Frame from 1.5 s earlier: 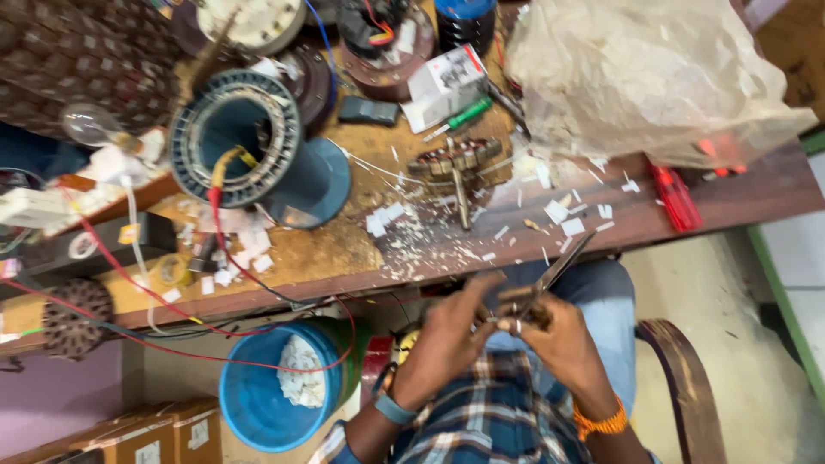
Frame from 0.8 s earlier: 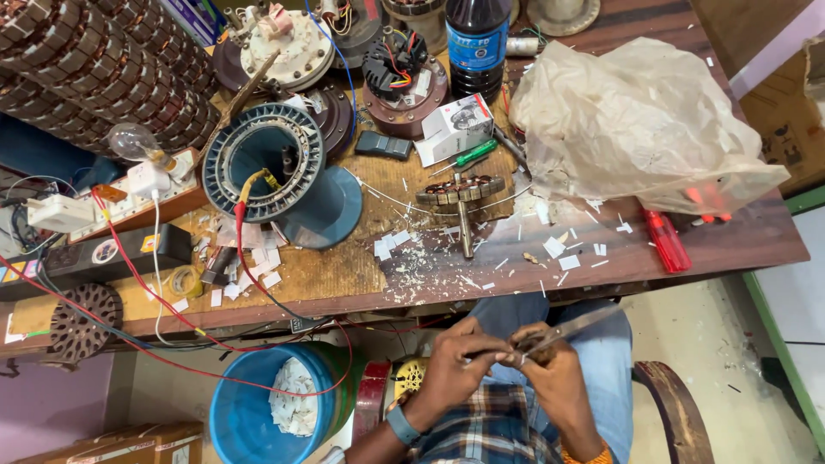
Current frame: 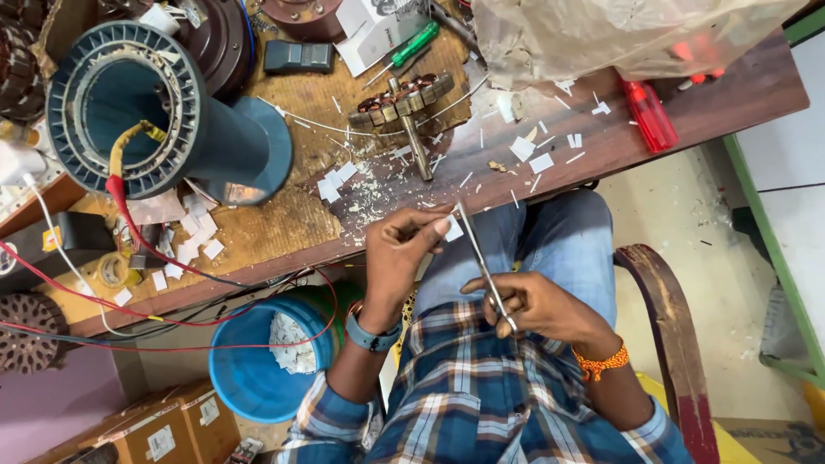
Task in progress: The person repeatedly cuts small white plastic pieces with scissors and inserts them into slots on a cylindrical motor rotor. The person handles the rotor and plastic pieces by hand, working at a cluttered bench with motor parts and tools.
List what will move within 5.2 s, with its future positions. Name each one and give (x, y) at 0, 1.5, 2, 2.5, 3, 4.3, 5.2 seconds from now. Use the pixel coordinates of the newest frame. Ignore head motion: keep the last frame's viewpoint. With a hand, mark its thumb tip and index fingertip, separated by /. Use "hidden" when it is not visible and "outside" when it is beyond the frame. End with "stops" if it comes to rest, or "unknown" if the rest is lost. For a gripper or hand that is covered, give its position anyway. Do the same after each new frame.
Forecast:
steel scissors: (487, 271) (476, 263) (480, 262) (477, 274) (514, 194) (475, 264) (579, 87)
small white plastic piece: (452, 228) (446, 222) (444, 224) (442, 213) (435, 200) (432, 217) (443, 229)
left hand: (443, 224)/(446, 219) (437, 218)/(437, 220) (437, 217)/(438, 216) (431, 206)/(435, 205) (433, 208)/(429, 180) (426, 214)/(430, 217) (437, 235)/(431, 230)
right hand: (489, 335)/(463, 291) (485, 326)/(459, 287) (498, 328)/(471, 288) (496, 330)/(477, 297) (498, 272)/(487, 243) (494, 334)/(480, 306) (605, 133)/(599, 104)

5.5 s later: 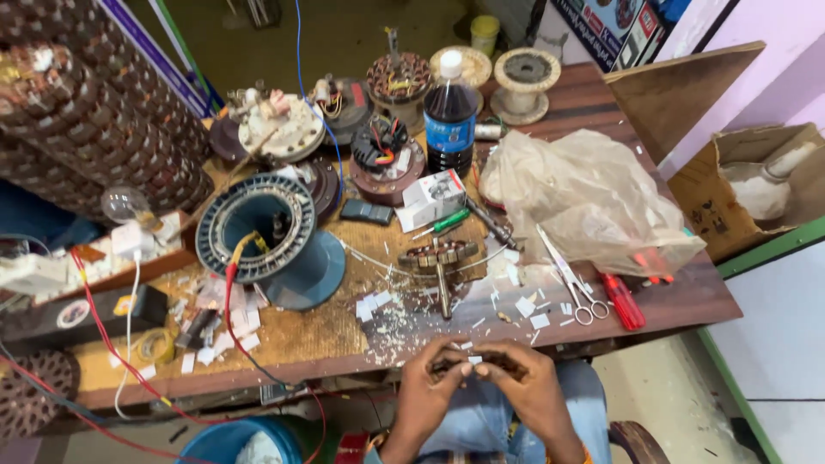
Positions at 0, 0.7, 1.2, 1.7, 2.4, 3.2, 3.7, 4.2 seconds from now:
small white plastic piece: (474, 360) (484, 359) (476, 345) (476, 338) (467, 343) (465, 364) (460, 371) (470, 398)
left hand: (467, 369)/(464, 347) (480, 360)/(480, 360) (464, 346)/(468, 338) (481, 343)/(480, 326) (459, 346)/(460, 341) (457, 367)/(447, 365) (453, 371)/(451, 367) (465, 409)/(462, 392)
right hand: (484, 370)/(482, 353) (493, 368)/(496, 355) (484, 346)/(478, 338) (490, 338)/(486, 333) (473, 347)/(476, 334) (473, 365)/(470, 357) (465, 378)/(470, 364) (476, 392)/(478, 392)

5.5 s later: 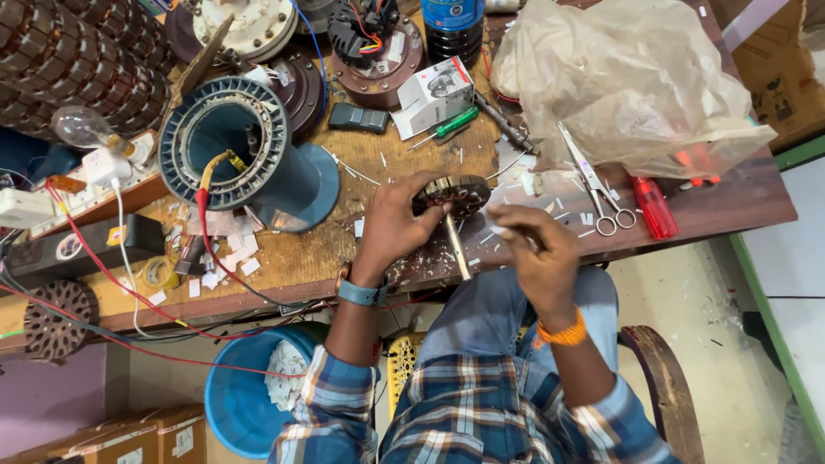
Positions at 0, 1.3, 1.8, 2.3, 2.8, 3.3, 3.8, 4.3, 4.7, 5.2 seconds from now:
motor rotor with shaft: (450, 196) (448, 191) (451, 188) (451, 200) (472, 193) (472, 191) (470, 195) (464, 219) (459, 243) (458, 251)
small white plastic piece: (496, 229) (471, 194) (468, 193) (471, 204) (488, 199) (482, 196) hidden hidden hidden hidden
left hand: (445, 208)/(444, 173) (462, 207)/(462, 180) (465, 207)/(463, 176) (463, 214)/(471, 182) (480, 208)/(477, 180) (479, 207)/(473, 178) (475, 211)/(474, 175) (468, 239)/(476, 201) (462, 256)/(446, 228) (464, 278)/(450, 249)
right hand: (501, 226)/(503, 215) (484, 193)/(488, 192) (491, 195)/(481, 184) (488, 209)/(483, 196) (511, 204)/(501, 196) (501, 203)/(493, 194) (494, 207)/(483, 197) (486, 231)/(512, 194) (479, 253)/(471, 214) (483, 270)/(468, 244)

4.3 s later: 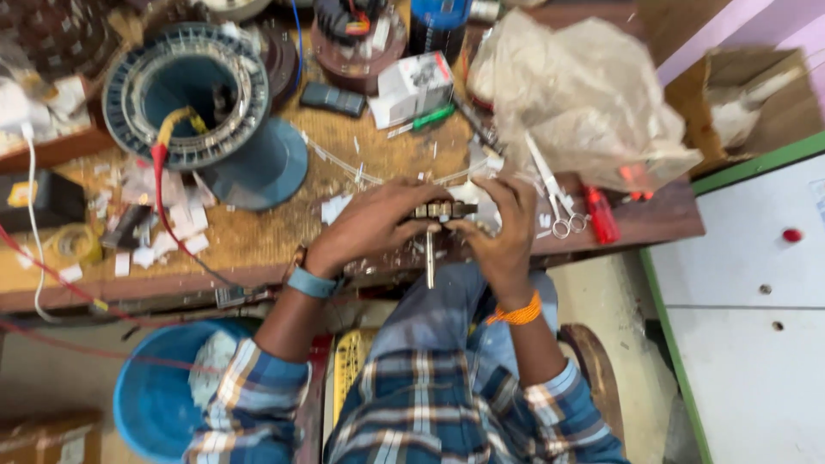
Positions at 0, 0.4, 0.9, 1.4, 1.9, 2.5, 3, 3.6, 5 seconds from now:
steel scissors: (553, 189) (553, 189) (553, 189) (553, 189) (553, 189) (553, 189) (553, 189) (553, 189) (466, 324)
motor rotor with shaft: (436, 210) (427, 233) (424, 242) (424, 242) (420, 236) (412, 167) (426, 152) (416, 154) (416, 154)
small white plastic piece: hidden (517, 233) (517, 233) (517, 233) (517, 233) (517, 233) (517, 223) (506, 271) (460, 284)
left hand: (437, 230)/(447, 194) (430, 246)/(417, 218) (429, 269)/(416, 240) (428, 269)/(424, 244) (420, 268)/(429, 250) (408, 183)/(408, 154) (431, 169)/(441, 127) (475, 285)/(479, 260) (452, 279)/(450, 279)
right hand: (455, 224)/(482, 190) (445, 246)/(440, 207) (445, 264)/(435, 236) (455, 265)/(441, 229) (448, 262)/(433, 230) (523, 242)/(524, 220) (520, 242)/(513, 211) (512, 269)/(512, 267) (450, 394)/(433, 350)

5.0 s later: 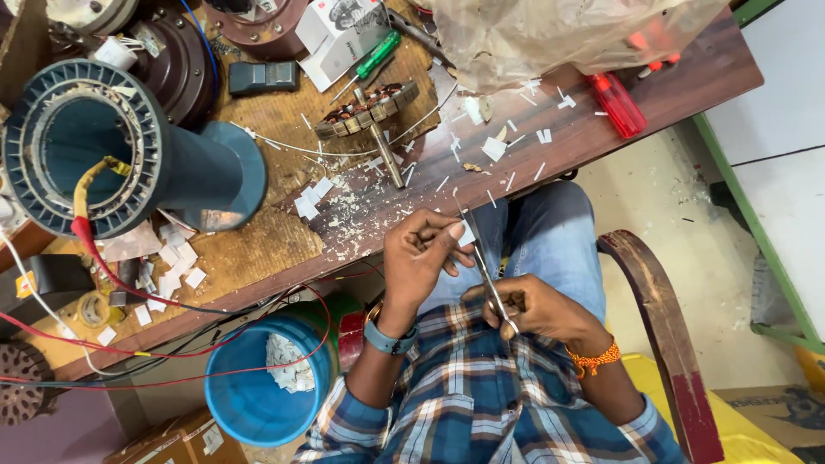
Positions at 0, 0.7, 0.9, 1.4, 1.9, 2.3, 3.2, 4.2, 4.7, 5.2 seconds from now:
steel scissors: (486, 271) (487, 278) (511, 267) (534, 216) (533, 217) (528, 211) (481, 225) (450, 254) (457, 250) (487, 219)
small white plastic piece: (465, 235) (455, 241) (445, 228) (468, 262) (478, 257) (469, 246) (439, 215) (421, 213) (421, 213) (408, 204)
left hand: (458, 228)/(458, 227) (449, 229)/(450, 230) (444, 222)/(449, 214) (469, 267)/(462, 259) (482, 263)/(478, 261) (470, 262)/(473, 251) (429, 213)/(431, 196) (413, 207)/(416, 201) (412, 204)/(417, 201) (411, 205)/(400, 179)
right hand: (490, 340)/(465, 299) (502, 336)/(483, 309) (504, 322)/(490, 302) (481, 260)/(480, 233) (485, 258)/(489, 238) (484, 248)/(487, 232) (477, 286)/(463, 255) (463, 315)/(441, 284) (476, 308)/(461, 293) (473, 306)/(462, 271)

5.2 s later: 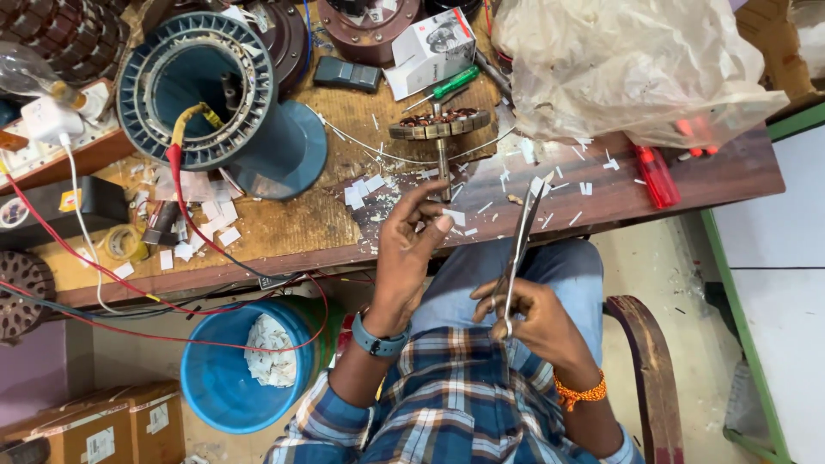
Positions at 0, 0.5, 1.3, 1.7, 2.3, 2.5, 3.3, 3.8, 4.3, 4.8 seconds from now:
steel scissors: (518, 253) (481, 285) (601, 200) (585, 142) stops
small white plastic piece: (455, 218) (468, 239) (465, 269) (472, 280) hidden hidden hidden hidden hidden (466, 288)
left hand: (453, 221)/(447, 196) (461, 235)/(465, 230) (453, 268)/(458, 259) (467, 280)/(465, 273) (496, 260)/(501, 251) (491, 257)/(492, 257) (458, 254)/(458, 244) (493, 255)/(487, 252) (461, 270)/(463, 266) (458, 295)/(458, 288)
right hand: (482, 333)/(477, 298) (474, 360)/(465, 326) (594, 225)/(600, 192) (544, 218)/(542, 199) (489, 255)/(494, 254) (495, 272)/(500, 269) (471, 248)/(468, 242) (499, 247)/(500, 234) (468, 273)/(473, 263) (474, 285)/(473, 276)

